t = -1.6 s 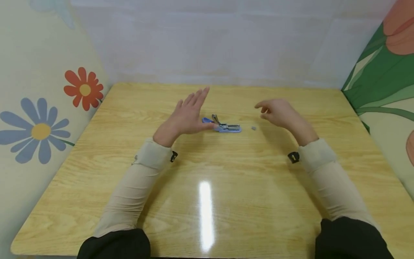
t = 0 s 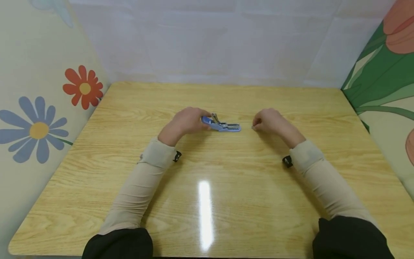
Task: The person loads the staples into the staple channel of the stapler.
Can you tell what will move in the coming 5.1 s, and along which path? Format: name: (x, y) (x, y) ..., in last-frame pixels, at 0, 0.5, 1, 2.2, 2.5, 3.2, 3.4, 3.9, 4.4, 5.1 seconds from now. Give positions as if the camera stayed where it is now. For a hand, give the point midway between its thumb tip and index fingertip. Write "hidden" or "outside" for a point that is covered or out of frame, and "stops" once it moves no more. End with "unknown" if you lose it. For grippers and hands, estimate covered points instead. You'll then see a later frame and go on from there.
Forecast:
short strip of metal staples: (253, 127) (253, 126) (253, 126) (255, 111) (252, 110) (246, 109) (244, 110) (238, 114) (236, 117) (234, 122)
right hand: (239, 127) (239, 127) (240, 125) (240, 113) (238, 110) (232, 109) (231, 110) (225, 114) (223, 117) (221, 123)

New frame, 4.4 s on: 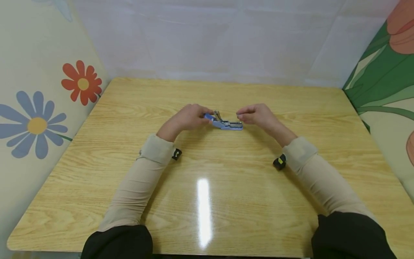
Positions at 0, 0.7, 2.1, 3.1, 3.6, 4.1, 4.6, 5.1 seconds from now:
left hand: (200, 118) (201, 118) (200, 117) (203, 118) (201, 119) (202, 118) (202, 116) (210, 111)
right hand: (224, 115) (222, 121) (221, 123) (227, 124) stops

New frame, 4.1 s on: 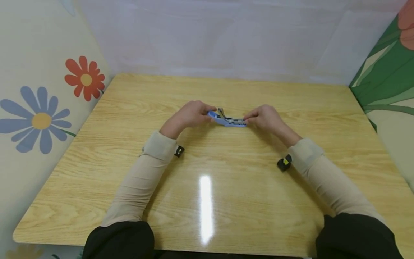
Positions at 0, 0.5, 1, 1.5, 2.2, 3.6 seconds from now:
small blue stapler: (228, 122) (227, 122) (231, 120) (234, 119) (238, 121) (243, 121)
left hand: (203, 115) (203, 113) (212, 108) (220, 109) (227, 115) (229, 121)

